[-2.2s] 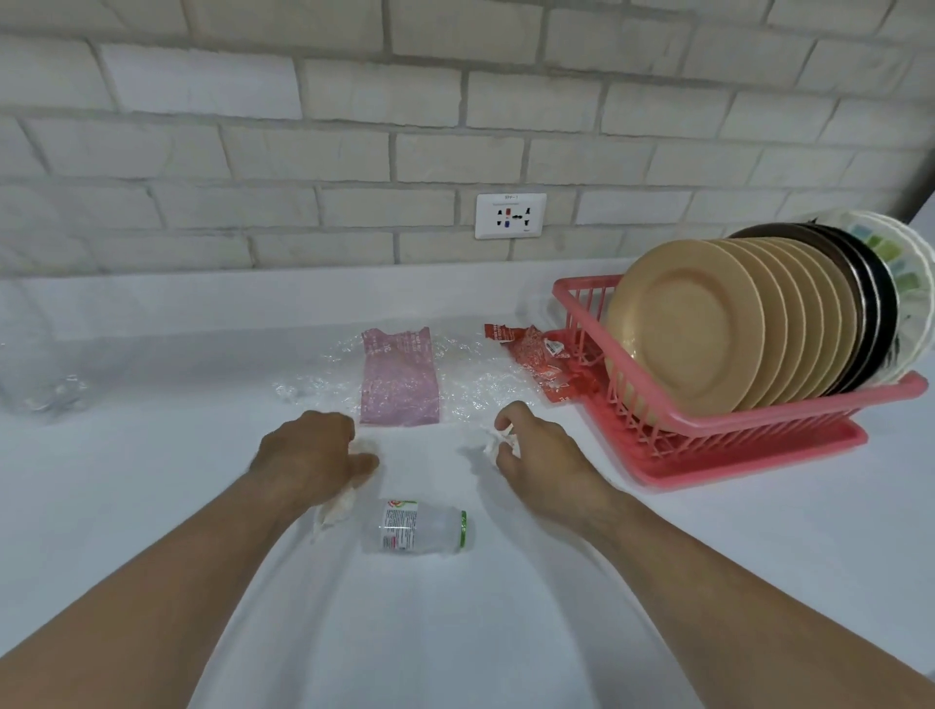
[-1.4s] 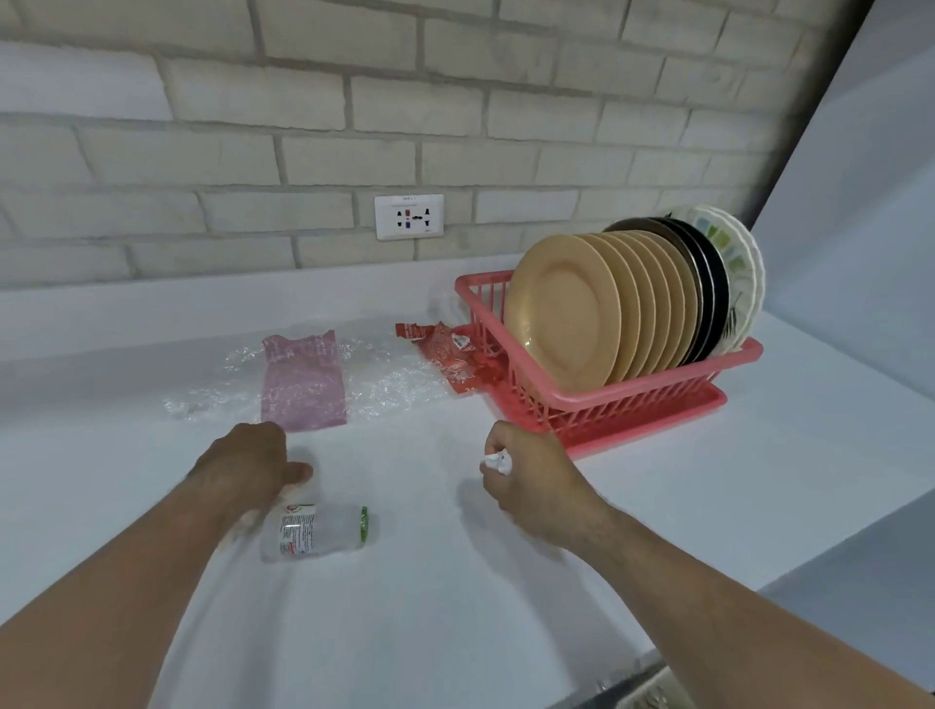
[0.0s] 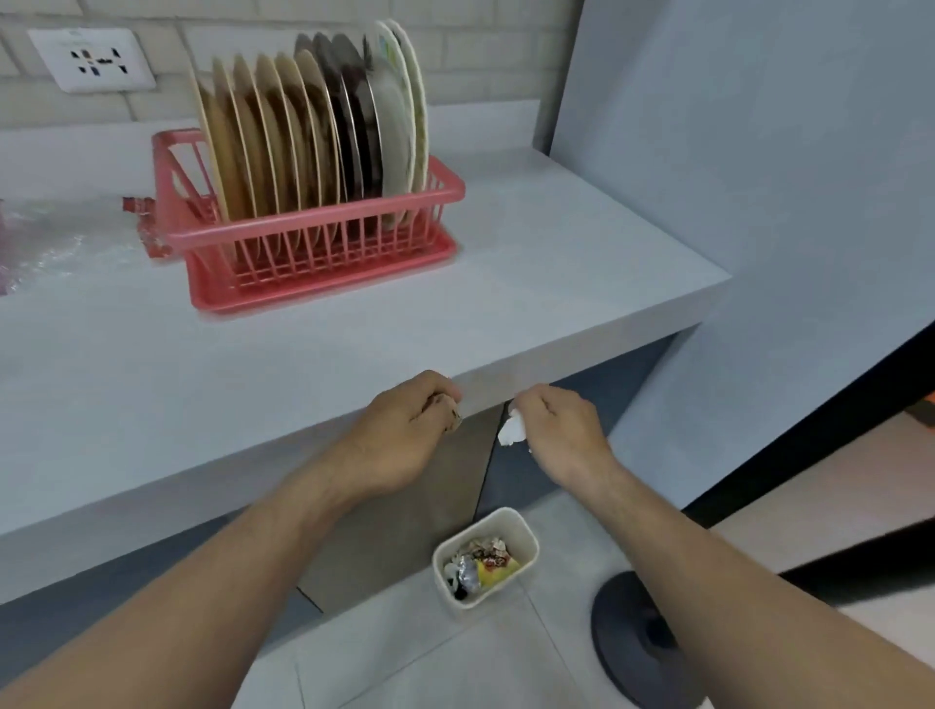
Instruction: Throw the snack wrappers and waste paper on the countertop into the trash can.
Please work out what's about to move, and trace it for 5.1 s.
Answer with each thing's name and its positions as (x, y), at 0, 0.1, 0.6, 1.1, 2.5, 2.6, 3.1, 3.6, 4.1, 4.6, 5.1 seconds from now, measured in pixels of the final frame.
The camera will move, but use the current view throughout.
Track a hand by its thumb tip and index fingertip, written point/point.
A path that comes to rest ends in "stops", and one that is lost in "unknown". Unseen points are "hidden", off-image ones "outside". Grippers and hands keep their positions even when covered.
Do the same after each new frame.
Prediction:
crumpled white tissue: (511, 428) (539, 461) (561, 552) (519, 546) (497, 545) stops
crumpled brown paper: (447, 411) (472, 444) (494, 550) (475, 562) (497, 542) stops
left hand: (447, 399)/(463, 406) (479, 439)/(486, 436) (497, 547)/(501, 539) (475, 557)/(476, 549) (480, 348)/(483, 326) (475, 349)/(476, 328) (301, 334)/(313, 311) (25, 307)/(77, 289) outside outside outside
right hand: (526, 396)/(508, 427) (537, 430)/(538, 434) (555, 528)/(557, 537) (509, 543)/(515, 540) (532, 341)/(526, 313) (527, 341)/(519, 314) (387, 332)/(383, 309) (85, 323)/(110, 303) outside outside outside/(14, 314)

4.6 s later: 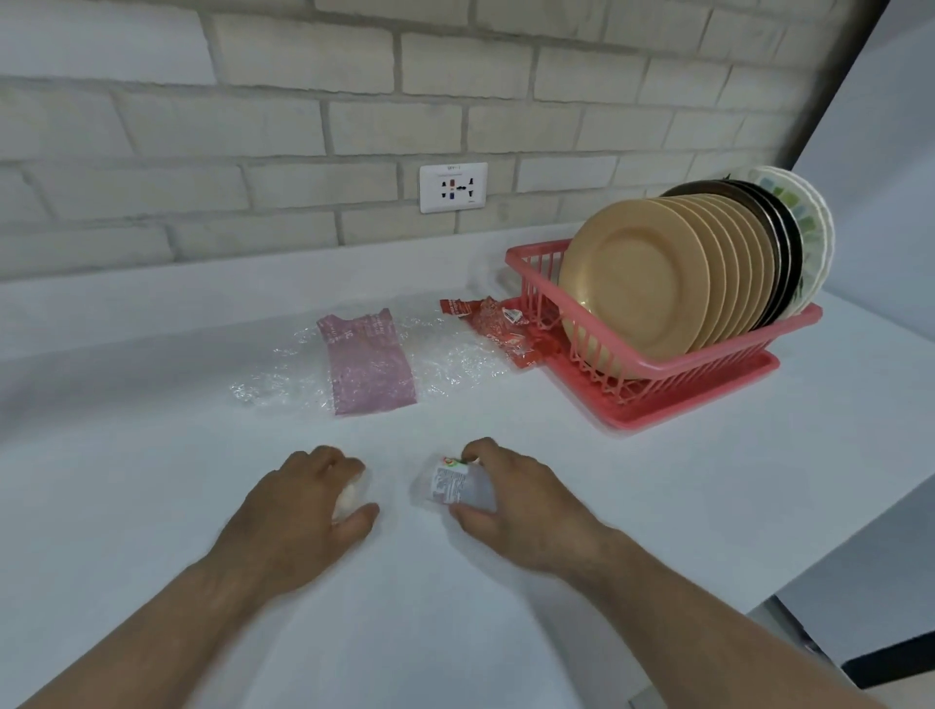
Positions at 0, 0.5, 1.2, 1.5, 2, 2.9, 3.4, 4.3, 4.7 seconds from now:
small white paper wad: (351, 494) (504, 488) (737, 478) (844, 474) outside (744, 684) (711, 681) outside hidden
small plastic bottle with green cap: (457, 484) (531, 462) (797, 467) (903, 496) outside (783, 676) hidden hidden hidden
left hand: (375, 503)/(366, 473) (419, 441)/(405, 462) (707, 427)/(712, 446) (801, 482)/(826, 461) outside (743, 691)/(744, 674) (715, 680)/(705, 663) outside outside
right hand: (451, 507)/(459, 459) (521, 458)/(541, 446) (793, 456)/(794, 452) (913, 495)/(897, 471) outside (784, 682)/(781, 661) (757, 671)/(750, 641) outside outside

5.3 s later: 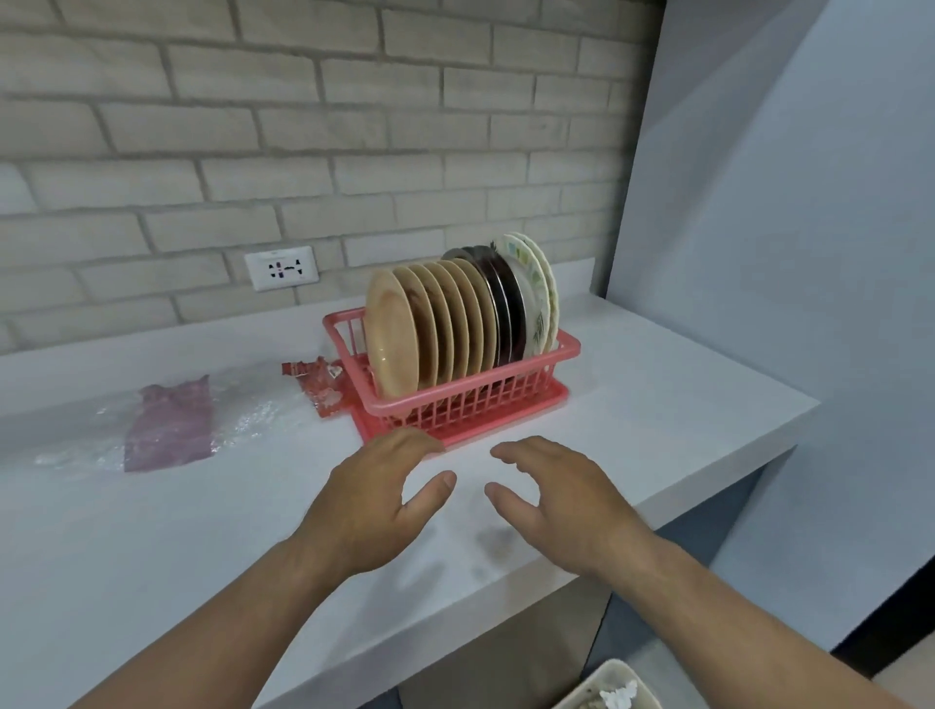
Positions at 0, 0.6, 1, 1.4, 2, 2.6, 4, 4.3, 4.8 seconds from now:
clear and pink snack wrapper: (169, 424) (169, 424) (199, 432) (161, 452) (144, 406) (210, 402) (250, 407) (224, 430) (297, 436)
clear and red snack wrapper: (327, 389) (327, 389) (327, 389) (317, 379) (291, 421) (317, 435) (324, 457) (326, 449) (434, 500)
left hand: (449, 471)/(447, 442) (219, 416)/(209, 397) (191, 444)/(205, 414) (160, 435)/(131, 451) (107, 395)/(132, 362) (186, 399)/(187, 395) (218, 409)/(229, 383) (219, 426)/(181, 437) (271, 450)/(287, 418)
right hand: (486, 482)/(485, 443) (251, 471)/(265, 446) (273, 437)/(288, 416) (231, 401)/(252, 376) (279, 431)/(278, 429) (282, 425)/(290, 429) (265, 453)/(287, 428) (276, 425)/(290, 437) (411, 462)/(395, 465)

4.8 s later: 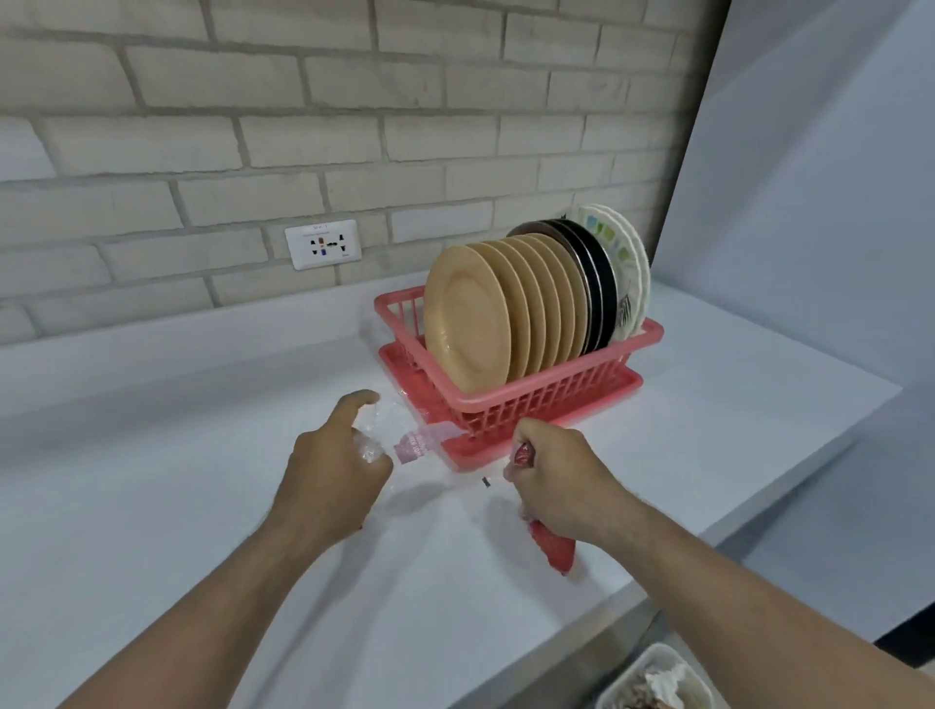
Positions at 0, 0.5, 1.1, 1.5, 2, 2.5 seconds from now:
clear and pink snack wrapper: (380, 434) (595, 477) (745, 562) (772, 630) (677, 698) (636, 706)
clear and red snack wrapper: (538, 504) (754, 522) (877, 596) (848, 626) (742, 700) (677, 690)
left hand: (371, 455)/(387, 419) (610, 474)/(610, 485) (789, 562)/(747, 579) (783, 656)/(777, 646) outside/(664, 693) outside
right hand: (526, 466)/(518, 473) (714, 505)/(706, 504) (831, 532)/(838, 560) (837, 613)/(817, 599) (727, 704)/(733, 699) (669, 694)/(670, 684)

